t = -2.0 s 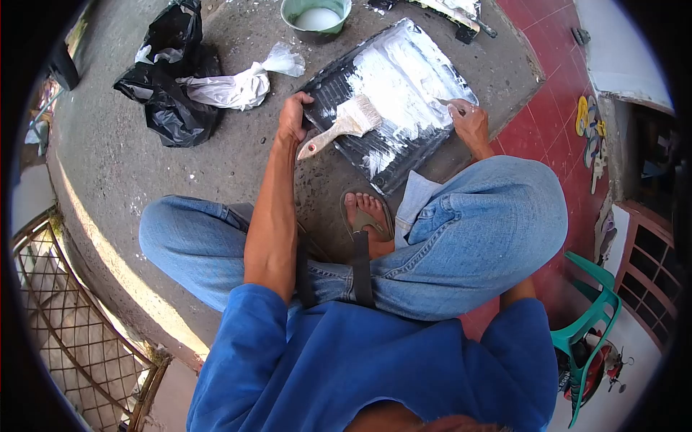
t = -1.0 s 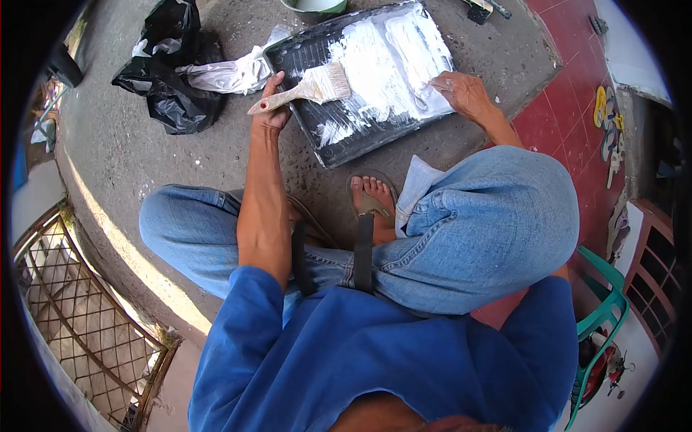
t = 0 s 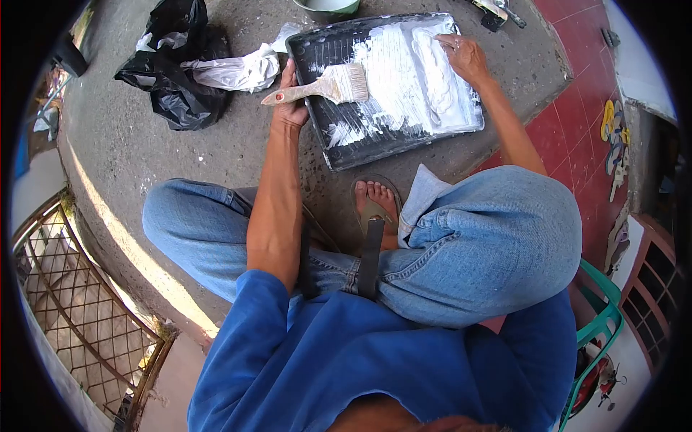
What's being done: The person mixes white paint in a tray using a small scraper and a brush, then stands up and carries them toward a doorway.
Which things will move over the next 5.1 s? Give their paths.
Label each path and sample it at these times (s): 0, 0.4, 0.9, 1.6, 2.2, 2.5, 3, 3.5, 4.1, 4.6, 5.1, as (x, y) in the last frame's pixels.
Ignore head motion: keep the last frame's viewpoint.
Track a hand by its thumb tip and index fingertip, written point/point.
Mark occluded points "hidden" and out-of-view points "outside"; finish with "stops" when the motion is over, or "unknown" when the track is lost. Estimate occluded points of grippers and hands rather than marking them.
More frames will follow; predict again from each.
small paint scraper: (438, 39) (429, 49) (458, 127) (460, 107) (452, 96) (448, 88) (453, 76) (443, 57) (426, 57) (427, 53) (448, 112)
right hand: (446, 46)/(440, 40) (438, 55)/(432, 49) (467, 132)/(460, 124) (469, 113)/(466, 104) (464, 96)/(461, 88) (458, 89)/(452, 83) (463, 80)/(455, 73) (452, 60)/(446, 54) (434, 69)/(433, 65) (428, 56)/(428, 50) (453, 119)/(450, 113)

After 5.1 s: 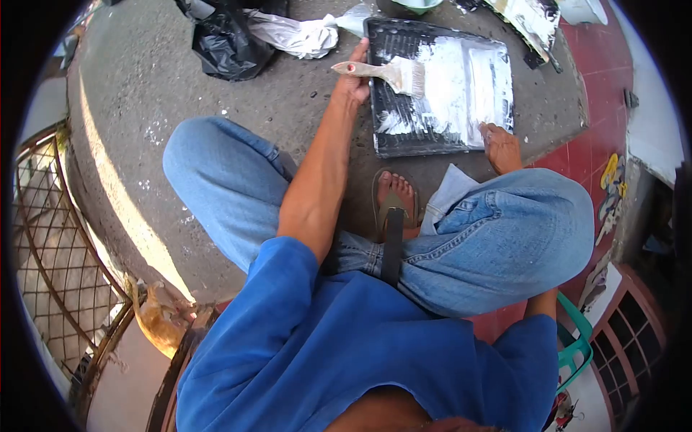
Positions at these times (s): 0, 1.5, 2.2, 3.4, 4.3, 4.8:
small paint scraper: (482, 126) (493, 120) (493, 100) (498, 73) (493, 77) (478, 77)
right hand: (486, 133)/(483, 128) (501, 122)/(499, 117) (499, 102)/(498, 97) (501, 80)/(500, 75) (498, 83)/(495, 78) (481, 84)/(478, 77)

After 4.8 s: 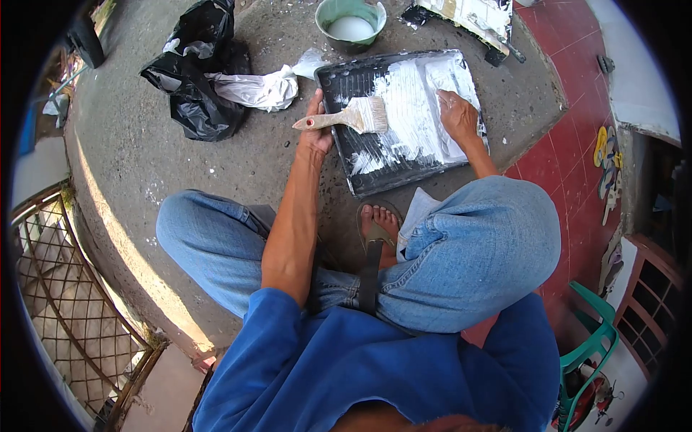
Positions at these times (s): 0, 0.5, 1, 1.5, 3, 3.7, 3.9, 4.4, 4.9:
small paint scraper: (439, 93) (461, 95) (443, 84) (457, 114) (466, 133) (464, 141) (456, 161) (467, 145) (458, 133)
right hand: (443, 100)/(439, 93) (461, 104)/(459, 97) (446, 91)/(443, 84) (460, 120)/(457, 112) (468, 143)/(467, 134) (467, 150)/(466, 142) (458, 166)/(455, 159) (468, 147)/(469, 143) (467, 132)/(467, 130)

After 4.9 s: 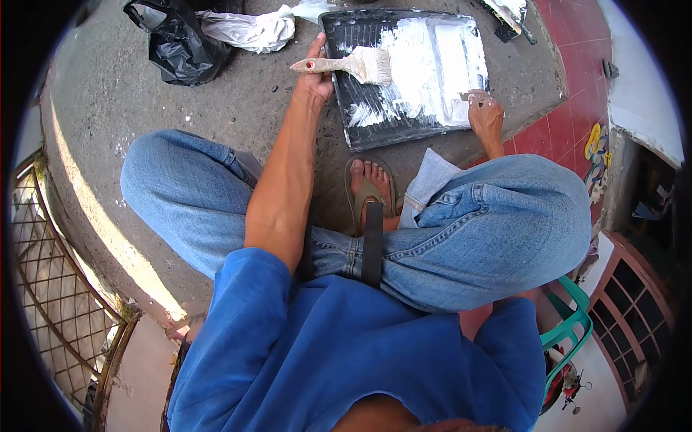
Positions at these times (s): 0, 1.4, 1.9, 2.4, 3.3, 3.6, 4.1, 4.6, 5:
small paint scraper: (464, 97) (456, 97) (463, 104) (466, 77) (460, 77) (454, 73) (463, 49) (448, 52) (452, 51)
right hand: (473, 98)/(473, 96) (458, 104)/(456, 96) (465, 111)/(463, 102) (466, 86)/(464, 79) (460, 83)/(458, 76) (457, 80)/(455, 72) (465, 58)/(462, 52) (451, 58)/(449, 50) (455, 55)/(452, 47)

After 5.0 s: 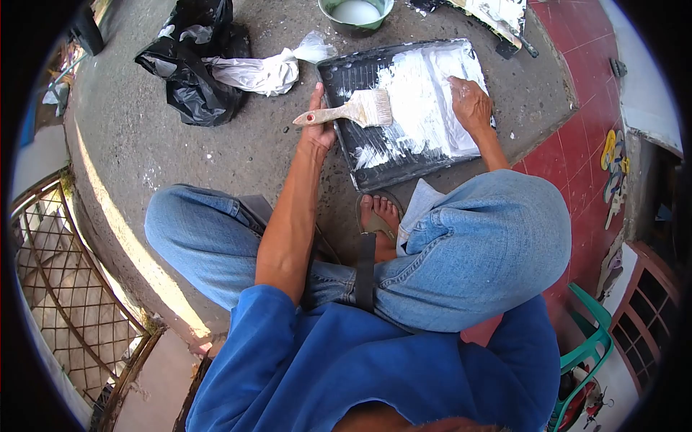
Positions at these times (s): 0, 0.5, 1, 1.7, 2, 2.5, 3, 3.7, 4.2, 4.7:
small paint scraper: (450, 80) (463, 116) (470, 96) (446, 136) (459, 147) (468, 140) (449, 149) (465, 97) (465, 76) (458, 71)
left hand: (315, 83)/(343, 86) (318, 84)/(345, 86) (318, 83)/(344, 85) (321, 74)/(344, 73) (322, 74)/(347, 73) (323, 73)/(347, 72) (325, 73)/(350, 71) (327, 75)/(348, 74) (326, 77)/(350, 75) (322, 77)/(351, 77)
right hand: (453, 84)/(449, 75) (471, 123)/(466, 115) (477, 96)/(473, 92) (444, 153)/(442, 147) (464, 152)/(461, 147) (474, 144)/(470, 137) (454, 155)/(451, 153) (468, 101)/(466, 94) (469, 81)/(469, 75) (466, 75)/(463, 67)

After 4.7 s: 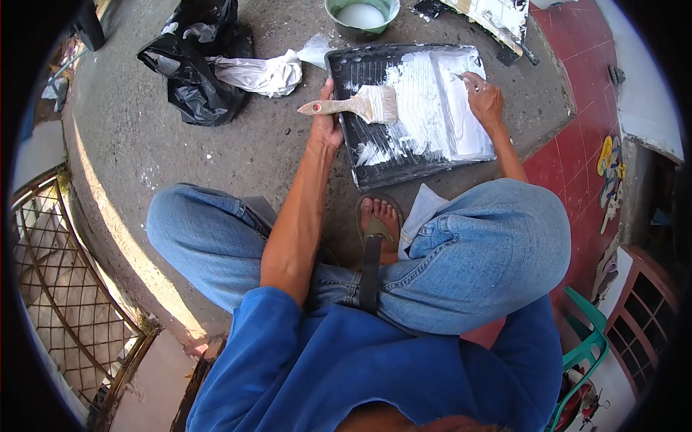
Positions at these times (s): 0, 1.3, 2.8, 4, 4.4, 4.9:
small paint scraper: (460, 77) (464, 85) (479, 137) (476, 128) (477, 127) (476, 88)
left hand: (326, 79)/(355, 79) (328, 81)/(356, 81) (329, 80)/(354, 83) (327, 79)/(353, 80) (328, 80)/(354, 82) (340, 82)/(354, 84)
right hand: (468, 80)/(465, 73) (472, 86)/(469, 82) (482, 142)/(479, 134) (492, 130)/(490, 130) (492, 129)/(486, 133) (481, 92)/(484, 94)

